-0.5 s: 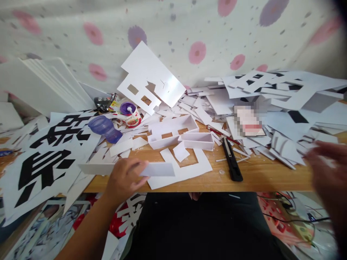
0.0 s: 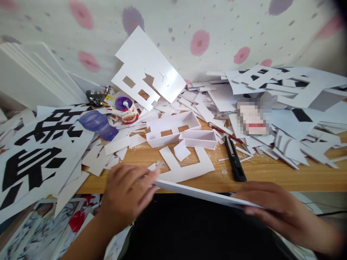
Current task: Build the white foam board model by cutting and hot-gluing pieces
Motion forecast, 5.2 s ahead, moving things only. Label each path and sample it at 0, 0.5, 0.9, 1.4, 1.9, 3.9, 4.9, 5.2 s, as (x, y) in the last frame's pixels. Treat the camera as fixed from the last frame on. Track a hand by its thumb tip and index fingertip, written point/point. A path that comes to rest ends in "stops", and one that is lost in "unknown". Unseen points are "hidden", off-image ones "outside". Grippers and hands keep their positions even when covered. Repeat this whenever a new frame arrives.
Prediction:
long white foam board strip: (198, 194) (219, 196) (210, 176) (209, 173) (208, 172) (227, 194) (226, 191) (225, 189)
black utility knife: (234, 159) (234, 159) (234, 159) (234, 159) (234, 159) (235, 157) (219, 139) (218, 140)
left hand: (153, 182)/(157, 172) (176, 170)/(184, 171) (173, 156)/(173, 152) (173, 154)/(174, 152) (171, 152)/(172, 151) (171, 156)/(179, 158) (175, 155)/(180, 157) (175, 155)/(180, 156)
right hand: (248, 214)/(236, 198) (257, 251)/(232, 198) (228, 219)/(210, 183) (224, 209)/(204, 177) (221, 208)/(201, 174) (241, 162)/(224, 158) (207, 137)/(214, 137) (205, 140)/(206, 140)

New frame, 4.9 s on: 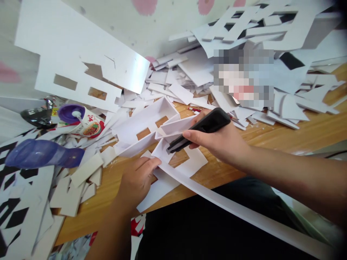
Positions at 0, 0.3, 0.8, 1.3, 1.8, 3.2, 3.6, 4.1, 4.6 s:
long white foam board strip: (225, 204) (224, 204) (224, 205) (223, 204) (224, 204) (205, 215) (234, 246) (141, 108) (108, 70)
black utility knife: (201, 130) (196, 134) (188, 139) (181, 140) (178, 141) (243, 176) (272, 202) hidden hidden
left hand: (154, 165)/(162, 163) (154, 165)/(162, 163) (153, 165)/(160, 164) (154, 165)/(160, 165) (155, 165)/(160, 165) (119, 220)/(123, 225) unknown
right hand: (181, 133)/(193, 129) (180, 141)/(183, 138) (179, 151)/(184, 144) (170, 152)/(178, 144) (168, 153)/(177, 146) (225, 182)/(220, 169) (250, 196)/(231, 183) unknown

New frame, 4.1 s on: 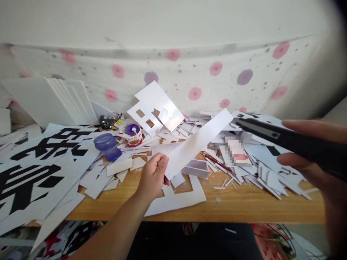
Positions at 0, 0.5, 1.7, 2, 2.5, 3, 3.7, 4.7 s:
long white foam board strip: (196, 144) (183, 125) (179, 131) (177, 131) (171, 128) (172, 121) (175, 143) (174, 140)
black utility knife: (290, 141) (205, 145) (171, 161) (171, 163) (173, 172) (196, 170) (186, 128) (172, 126)
small white foam board rectangle: hidden hidden hidden hidden hidden hidden (152, 151) (153, 160)
left hand: (169, 157)/(168, 168) (162, 138)/(162, 143) (151, 144)/(153, 152) (149, 144)/(151, 152) (143, 143)/(147, 151) (138, 140)/(143, 147) (148, 141)/(154, 148) (149, 156)/(153, 160)
right hand: (279, 145)/(280, 123) (211, 161)/(210, 148) (174, 172)/(171, 155) (174, 175)/(171, 157) (174, 182)/(169, 166) (193, 181)/(194, 161) (186, 138)/(187, 133) (178, 137)/(181, 132)

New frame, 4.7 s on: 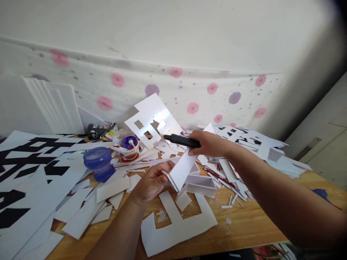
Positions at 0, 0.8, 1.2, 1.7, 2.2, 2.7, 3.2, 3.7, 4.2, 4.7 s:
long white foam board strip: (190, 157) (193, 159) (212, 160) (216, 162) (214, 158) (192, 204) outside outside outside outside
black utility knife: (183, 141) (290, 178) outside hidden hidden hidden hidden (209, 245) (207, 238) (216, 237)
small white foam board rectangle: (170, 181) (189, 163) (213, 165) (216, 167) (213, 164) (204, 156) (222, 167) (158, 230) (168, 236) (176, 239)
left hand: (167, 177)/(169, 180) (185, 163)/(184, 142) (215, 167)/(206, 148) (216, 170)/(209, 152) (206, 167)/(206, 154) (200, 162)/(198, 149) (215, 185)/(207, 188) (148, 225)/(141, 258) (160, 232)/(147, 257) (170, 240)/outside
right hand: (191, 152)/(193, 147) (252, 182)/(243, 161) (285, 185)/(274, 170) (293, 185)/(285, 167) (307, 182)/(299, 162) (312, 175)/(300, 150) (325, 185)/(315, 158) (214, 246)/(198, 219) (218, 253)/(202, 226) (225, 254)/(209, 228)

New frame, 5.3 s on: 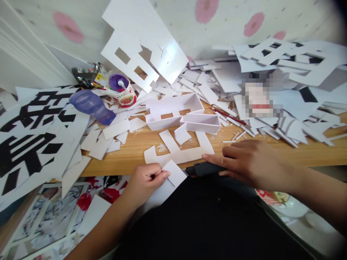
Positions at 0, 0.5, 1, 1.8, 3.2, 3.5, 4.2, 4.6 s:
blue hot glue gun: outside outside outside outside hidden (330, 146) (226, 157) (229, 158)
long white foam board strip: (156, 196) (165, 199) (107, 162) (126, 112) (121, 122) stops
black utility knife: (209, 169) (203, 152) (243, 123) (234, 128) (239, 132) stops
small white foam board rectangle: (174, 173) (182, 183) (129, 139) (146, 91) (156, 136) (172, 145) stops
left hand: (167, 171)/(150, 182) (174, 179)/(157, 190) (122, 133)/(122, 131) (143, 85)/(143, 85) (151, 138)/(146, 138) (168, 145)/(164, 144) (170, 145)/(168, 145) (169, 146)/(166, 145)
right hand: (221, 171)/(204, 157) (215, 156)/(200, 142) (241, 131)/(244, 118) (239, 135)/(238, 124) unknown

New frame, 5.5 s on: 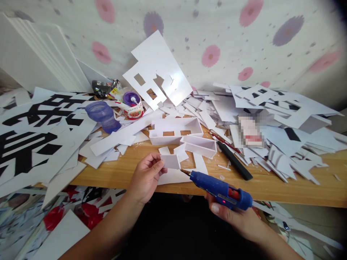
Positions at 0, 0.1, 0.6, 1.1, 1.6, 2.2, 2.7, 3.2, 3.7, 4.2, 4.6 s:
blue hot glue gun: (222, 191) (226, 191) (214, 193) (217, 192) (226, 190) (252, 165) (258, 168) (257, 167) (255, 169) (253, 169) (251, 170)
small white foam board rectangle: (170, 162) (170, 162) (165, 167) (168, 168) (174, 165) (174, 162) (178, 159) stops
left hand: (165, 161)/(163, 160) (164, 161)/(161, 159) (168, 167)/(173, 166) (165, 166)/(169, 166) (161, 165)/(167, 166) (168, 160)/(165, 162) (173, 155)/(172, 158) (175, 153)/(175, 156) (175, 153)/(174, 155) (176, 160)/(179, 155) (179, 158)/(182, 158)
right hand: (210, 206)/(206, 203) (212, 206)/(207, 202) (200, 203)/(204, 209) (203, 200)/(210, 207) (209, 198)/(212, 201) (230, 174)/(224, 175) (232, 180)/(226, 180) (233, 181)/(226, 181) (232, 183)/(225, 183) (232, 185)/(224, 183) (231, 186)/(222, 183)

